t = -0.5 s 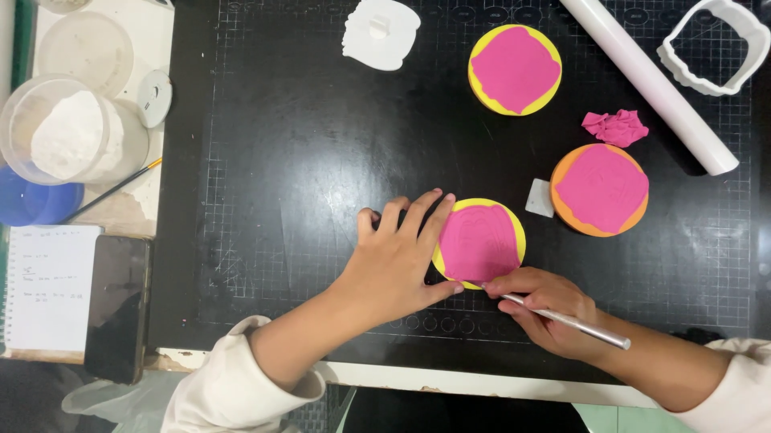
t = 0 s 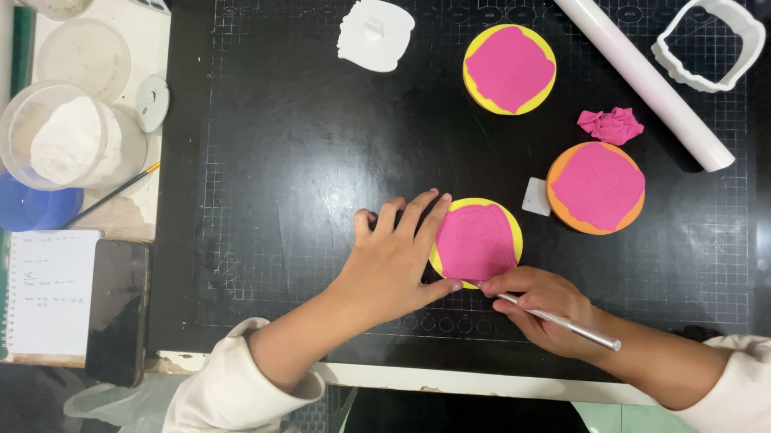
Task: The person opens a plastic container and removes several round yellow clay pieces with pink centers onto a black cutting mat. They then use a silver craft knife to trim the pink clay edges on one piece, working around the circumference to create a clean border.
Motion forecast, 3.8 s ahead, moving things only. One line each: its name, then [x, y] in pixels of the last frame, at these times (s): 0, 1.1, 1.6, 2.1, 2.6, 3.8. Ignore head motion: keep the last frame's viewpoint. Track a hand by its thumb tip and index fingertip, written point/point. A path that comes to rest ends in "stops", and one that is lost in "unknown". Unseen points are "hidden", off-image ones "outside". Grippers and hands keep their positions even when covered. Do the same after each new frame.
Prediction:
silver craft knife: [549, 316] [550, 310] [546, 294] [542, 282] [541, 288] [535, 317]
right hand: [501, 304]/[528, 310] [503, 301]/[496, 281] [508, 295]/[563, 235] [505, 288]/[562, 222] [503, 291]/[546, 229] [493, 310]/[510, 297]

